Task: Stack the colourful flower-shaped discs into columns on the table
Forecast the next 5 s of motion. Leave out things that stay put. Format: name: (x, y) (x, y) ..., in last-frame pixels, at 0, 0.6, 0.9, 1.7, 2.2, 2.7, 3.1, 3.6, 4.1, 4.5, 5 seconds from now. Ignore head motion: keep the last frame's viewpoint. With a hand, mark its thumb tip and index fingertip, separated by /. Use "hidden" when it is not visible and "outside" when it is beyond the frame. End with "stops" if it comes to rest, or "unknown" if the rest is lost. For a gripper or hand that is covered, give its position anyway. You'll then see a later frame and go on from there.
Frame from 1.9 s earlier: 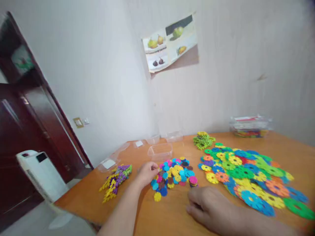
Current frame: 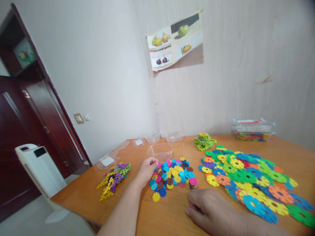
pink flower disc: (159, 165) (144, 173) (143, 174) (143, 174) (143, 174) (143, 174) (143, 174) (143, 174) hidden hidden hidden
light blue flower disc: hidden hidden hidden hidden hidden hidden (158, 166) (146, 164) (143, 173) (142, 172) hidden
left hand: (158, 164)/(158, 165) (143, 171)/(143, 173) (142, 168)/(143, 171) (157, 171)/(157, 170) (157, 170)/(157, 166) (156, 171)/(157, 170) (157, 167)/(158, 168) (145, 163)/(145, 162) (142, 169)/(143, 172) (145, 173)/(144, 171) (152, 169)/(151, 165)

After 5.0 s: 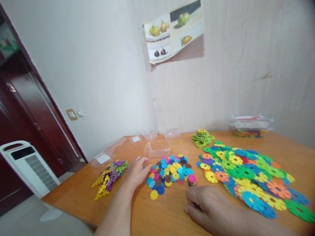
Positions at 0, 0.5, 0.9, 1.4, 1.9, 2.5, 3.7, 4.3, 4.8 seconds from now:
light blue flower disc: hidden (154, 165) (142, 165) (142, 170) (142, 170) (142, 170) hidden hidden hidden
pink flower disc: hidden hidden (152, 171) (152, 171) (152, 172) (143, 166) hidden hidden (142, 169)
dark blue flower disc: hidden hidden hidden hidden hidden hidden hidden (160, 165) (143, 164)
left hand: (149, 166)/(149, 162) (152, 163)/(153, 167) (140, 164)/(139, 169) (140, 165)/(141, 167) (152, 173)/(154, 175) (141, 165)/(142, 167) (155, 166)/(156, 163) (158, 165)/(160, 166) (141, 163)/(143, 164)

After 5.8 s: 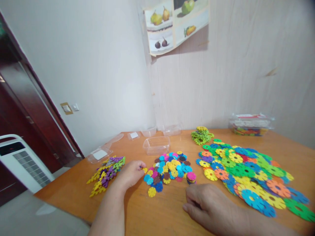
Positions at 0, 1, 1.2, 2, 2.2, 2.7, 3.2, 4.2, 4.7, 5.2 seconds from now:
yellow flower disc: (145, 170) (139, 163) stops
left hand: (143, 172)/(145, 172) (137, 162)/(137, 165) (137, 163)/(138, 165) (143, 167)/(142, 165) (144, 166)/(142, 162) (142, 166)/(143, 164) (141, 163)/(141, 161) (135, 153)/(138, 160) stops
right hand: (189, 206)/(198, 213) (189, 206)/(197, 212) (189, 206)/(198, 212) (189, 205)/(197, 212) (189, 206)/(197, 212) (189, 205)/(197, 212) (190, 206)/(197, 212) (180, 208)/(183, 215) (161, 184)/(159, 184) (164, 190)/(165, 186)

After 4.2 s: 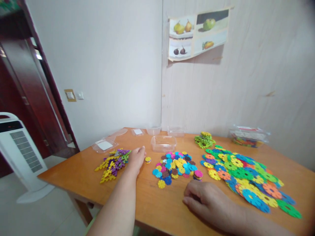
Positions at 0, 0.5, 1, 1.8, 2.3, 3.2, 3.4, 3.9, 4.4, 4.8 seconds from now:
dark blue flower disc: (168, 180) (168, 180) (167, 179) (150, 158) (148, 160) (148, 160) hidden hidden hidden hidden
light blue flower disc: hidden hidden (153, 173) (153, 173) (153, 173) (151, 158) (149, 158) (149, 159) (149, 159) hidden
yellow flower disc: (158, 168) (158, 168) (158, 168) (158, 168) (158, 168) (158, 168) (158, 168) (157, 168) (152, 158) (150, 158)
right hand: (189, 199)/(191, 205) (170, 177)/(168, 178) (173, 183)/(173, 180) (151, 157)/(155, 159) (153, 164)/(156, 164) (153, 156)/(155, 157) (150, 157)/(154, 160) (160, 173)/(159, 168) (154, 156)/(155, 159) (153, 158)/(154, 161)

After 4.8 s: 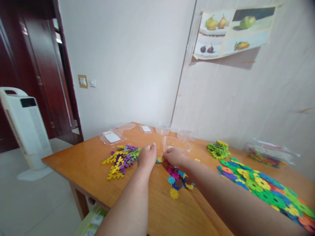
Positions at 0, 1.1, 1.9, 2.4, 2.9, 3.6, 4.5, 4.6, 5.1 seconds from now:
light blue flower disc: hidden (180, 165) (160, 158) (159, 159) (159, 159) hidden hidden hidden hidden
pink flower disc: hidden (170, 171) (170, 171) (170, 171) (170, 170) (159, 159) (159, 158) (159, 158) hidden
pink flower disc: (176, 176) (176, 176) (176, 176) (176, 176) (176, 176) (176, 176) (166, 163) (163, 160) (159, 159)
right hand: (163, 160)/(164, 163) (186, 177)/(183, 173) (159, 159)/(168, 163) (170, 170)/(172, 169) (171, 171)/(172, 169) (164, 159)/(167, 160) (169, 162)/(172, 163) (166, 159)/(170, 160) (165, 172)/(168, 171)

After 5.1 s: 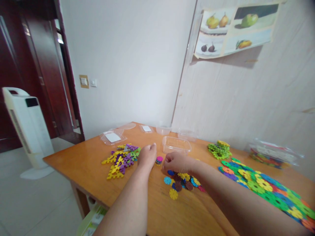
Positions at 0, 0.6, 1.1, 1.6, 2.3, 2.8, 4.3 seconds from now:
light blue flower disc: (167, 180) (164, 171) (160, 158) (159, 158) (159, 158) (159, 158) hidden
dark blue flower disc: (171, 172) (171, 172) (171, 172) (171, 172) (170, 172) (164, 159) (159, 158)
right hand: (165, 172)/(168, 171) (166, 171)/(167, 170) (163, 158)/(165, 160) (165, 160)/(163, 162) (173, 177)/(173, 174) (166, 160)/(169, 161) (184, 169)/(183, 165)

